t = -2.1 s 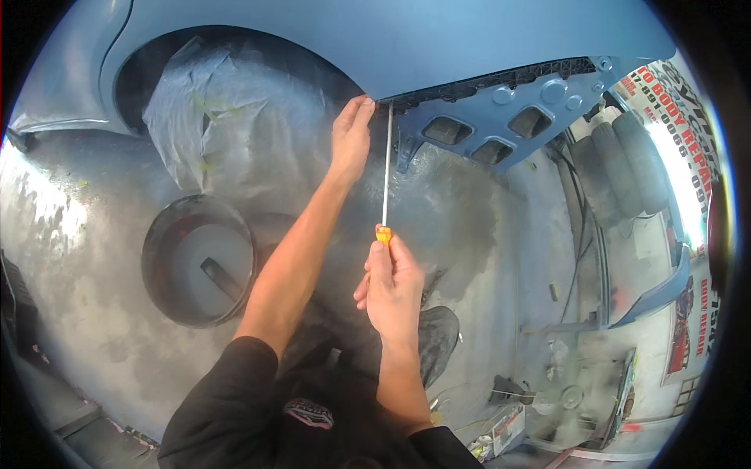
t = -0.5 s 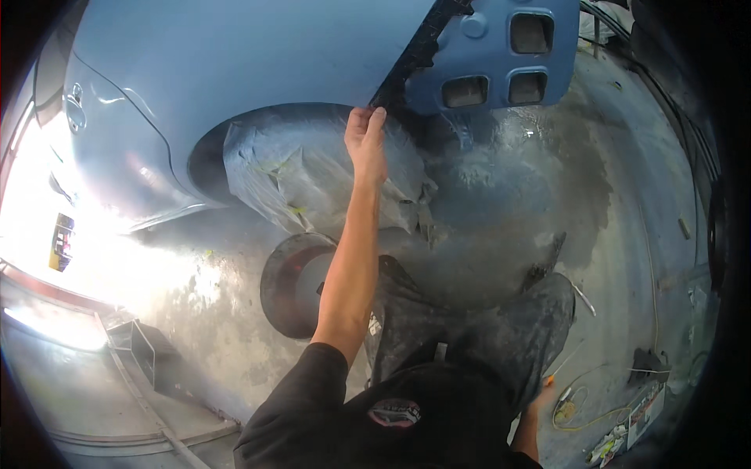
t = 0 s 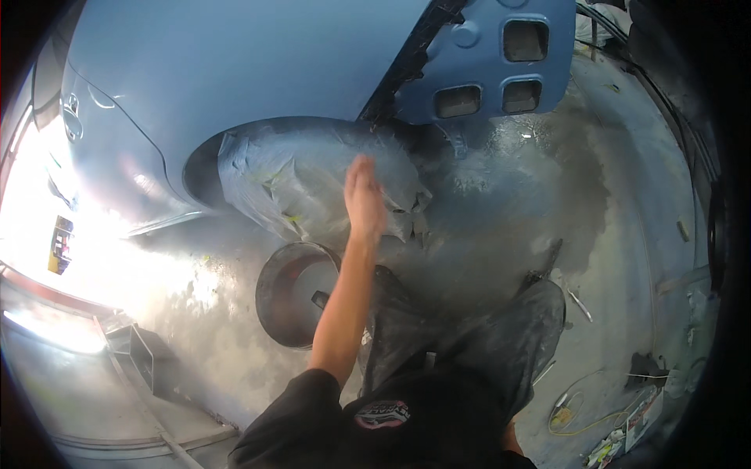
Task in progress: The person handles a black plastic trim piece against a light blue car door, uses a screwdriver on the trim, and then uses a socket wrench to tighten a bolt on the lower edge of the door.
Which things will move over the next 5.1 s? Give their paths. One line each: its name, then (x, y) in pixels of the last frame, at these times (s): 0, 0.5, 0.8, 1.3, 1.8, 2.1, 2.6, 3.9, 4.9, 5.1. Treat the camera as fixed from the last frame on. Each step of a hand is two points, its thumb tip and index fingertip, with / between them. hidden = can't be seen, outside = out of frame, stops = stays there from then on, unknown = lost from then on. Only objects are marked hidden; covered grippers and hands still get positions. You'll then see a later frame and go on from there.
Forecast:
yellow-handled screwdriver: (541, 374) (561, 360) (575, 348) (511, 392) hidden hidden hidden hidden (423, 223) (420, 223)
left hand: (366, 172)/(365, 161) (417, 256)/(429, 256) (420, 203)/(429, 194) (417, 226)/(424, 224) (488, 210)/(485, 212) (441, 179)/(444, 177) (341, 114)/(352, 110) (361, 110)/(373, 107) (372, 110)/(380, 107) (371, 109)/(380, 107)
right hand: (520, 385)/(522, 389) (523, 388)/(525, 390) (558, 365)/(561, 360) (507, 394)/(509, 397) (529, 370)/(533, 368) (554, 355)/(559, 352) (556, 356)/(564, 352) (553, 397)/(566, 391) (423, 298)/(447, 274) (420, 298)/(444, 275)

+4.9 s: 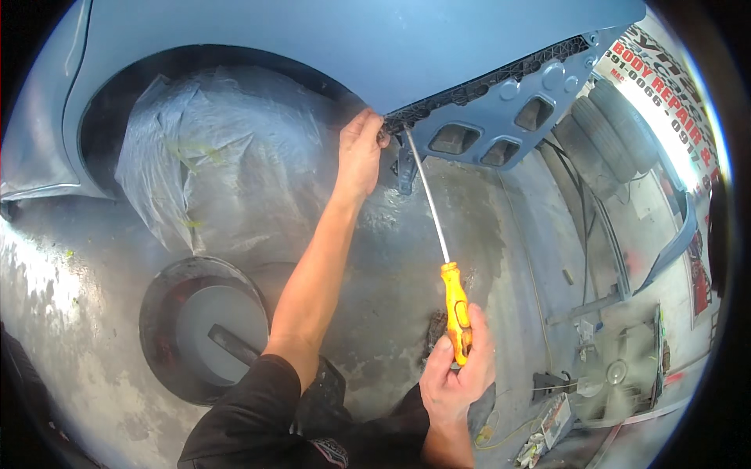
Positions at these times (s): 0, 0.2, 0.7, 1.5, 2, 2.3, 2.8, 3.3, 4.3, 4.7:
yellow-handled screwdriver: (446, 256) (442, 255) (438, 253) (445, 250) (414, 254) (417, 253) (412, 254) (408, 254) (417, 269) (517, 371)
right hand: (446, 339)/(474, 311) (441, 339)/(470, 311) (437, 334)/(469, 308) (452, 324)/(474, 298) (402, 342)/(441, 311) (403, 330)/(441, 305) (399, 333)/(441, 305) (396, 328)/(429, 303) (454, 328)/(420, 313) (502, 394)/(500, 389)

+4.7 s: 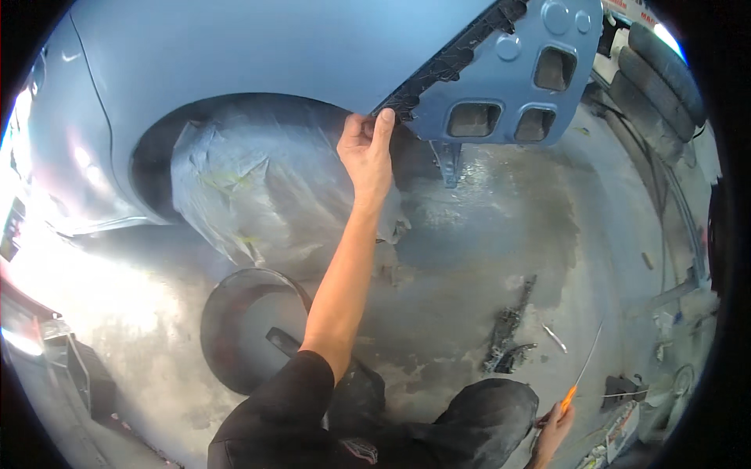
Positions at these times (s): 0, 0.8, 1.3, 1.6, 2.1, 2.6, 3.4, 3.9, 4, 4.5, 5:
yellow-handled screwdriver: (578, 380) (525, 404) (525, 404) (525, 404) (525, 404) (525, 404) hidden hidden hidden hidden hidden
metal T-handle socket wrench: hidden (512, 401) (512, 401) (512, 401) (508, 409) (504, 416) (525, 424) (564, 358) (566, 368) (550, 334) (539, 319)
small metal bolt: hidden hidden (433, 268) hidden hidden hidden (485, 297) (505, 252) (516, 246) (505, 238) (492, 226)
left hand: (387, 112)/(385, 117) (402, 206)/(413, 204) (432, 258)/(442, 268) (458, 268)/(462, 273) (478, 273)/(481, 274) (442, 274)/(447, 269) (479, 293)/(481, 288) (496, 249)/(502, 247) (507, 241)/(515, 237) (494, 231)/(508, 228) (481, 221)/(497, 217)
right hand: (558, 407)/(558, 400) (482, 415)/(483, 415) (479, 412)/(479, 412) (485, 405)/(485, 405) (499, 399)/(501, 399) (485, 443)/(489, 444) (531, 438)/(517, 433) (582, 431)/(577, 421) (583, 425)/(581, 413) (577, 410)/(574, 396) (566, 398)/(561, 385)

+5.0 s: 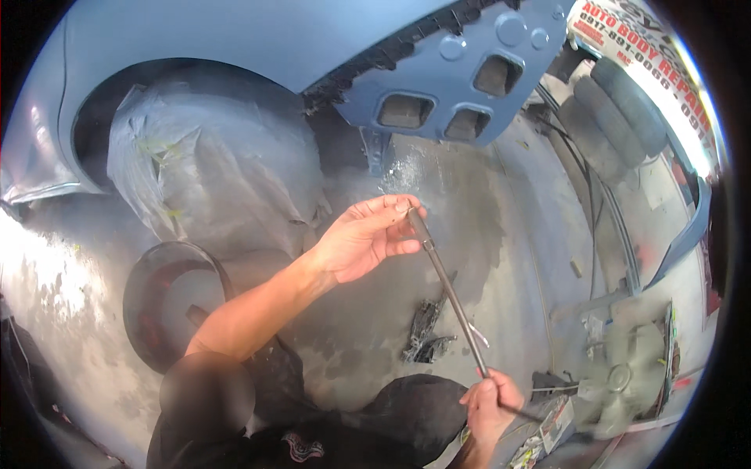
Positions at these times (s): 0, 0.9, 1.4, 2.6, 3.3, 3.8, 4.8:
metal T-handle socket wrench: (458, 307) (401, 232) (379, 225) (366, 224) (395, 216) (372, 225) (366, 222)
small metal bolt: (411, 210) (346, 93) (340, 85) hidden hidden hidden hidden
left hand: (399, 204)/(416, 202) (347, 101)/(363, 99) (347, 95)/(366, 94) (364, 110)/(374, 124) (367, 109)/(389, 123) (360, 103)/(381, 118) (356, 102)/(377, 119)
right hand: (490, 384)/(484, 373) (409, 305)/(425, 276) (371, 298)/(389, 272) (345, 370)/(472, 360) (401, 348)/(379, 329) (400, 341)/(385, 331) (342, 336)/(378, 323)

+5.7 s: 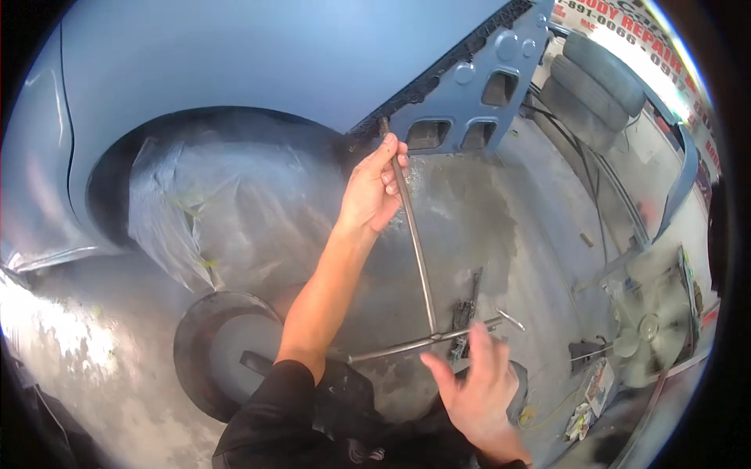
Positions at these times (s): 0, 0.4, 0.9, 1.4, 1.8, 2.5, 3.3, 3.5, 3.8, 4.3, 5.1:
metal T-handle socket wrench: (417, 244) (415, 249) (407, 246) (414, 237) (423, 247) (435, 231) (430, 240) (427, 242) (438, 239) (432, 240) (427, 242)
left hand: (387, 137)/(401, 150) (387, 139)/(400, 152) (384, 136)/(399, 154) (388, 136)/(408, 156) (395, 139)/(408, 158) (403, 145)/(419, 159) (398, 142)/(414, 153) (398, 143)/(414, 152) (401, 144)/(415, 154) (398, 141)/(412, 151) (393, 138)/(407, 146)
right hand: (432, 354)/(470, 327) (429, 368)/(460, 340) (428, 378)/(458, 340) (401, 321)/(419, 266) (464, 341)/(522, 290) (481, 287)/(444, 250) (442, 338)/(450, 328) (451, 345)/(446, 333) (465, 355)/(474, 331) (447, 343)/(453, 299) (449, 336)/(445, 337)

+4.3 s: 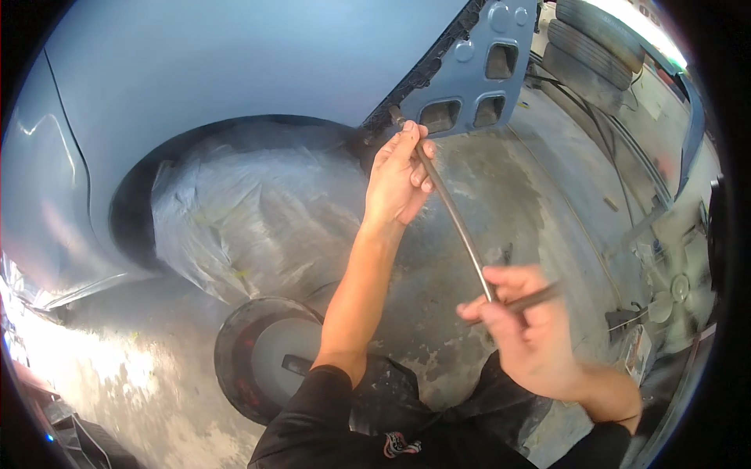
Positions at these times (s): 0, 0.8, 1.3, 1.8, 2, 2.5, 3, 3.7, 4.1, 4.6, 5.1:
metal T-handle socket wrench: (455, 218) (451, 221) (446, 227) (438, 225) (437, 226) (443, 221) (452, 221) (468, 205) (437, 225) (386, 227) (345, 218)
left hand: (408, 125)/(423, 133) (402, 122)/(418, 128) (405, 124)/(420, 130) (402, 122)/(416, 130) (394, 120)/(410, 128) (390, 119)/(414, 133) (334, 125)/(349, 121) (341, 119)/(358, 106) (331, 135)/(343, 122) (289, 394)/(408, 386) (360, 363)/(399, 364)
right hand: (482, 319)/(483, 274) (483, 312)/(480, 314) (495, 313)/(454, 340) (466, 319)/(473, 292) (479, 334)/(476, 313) (461, 312)/(477, 281) (465, 297)/(489, 261) (486, 238)/(488, 223) (450, 264)/(425, 245) (360, 345)/(393, 228) (373, 251)/(334, 247)

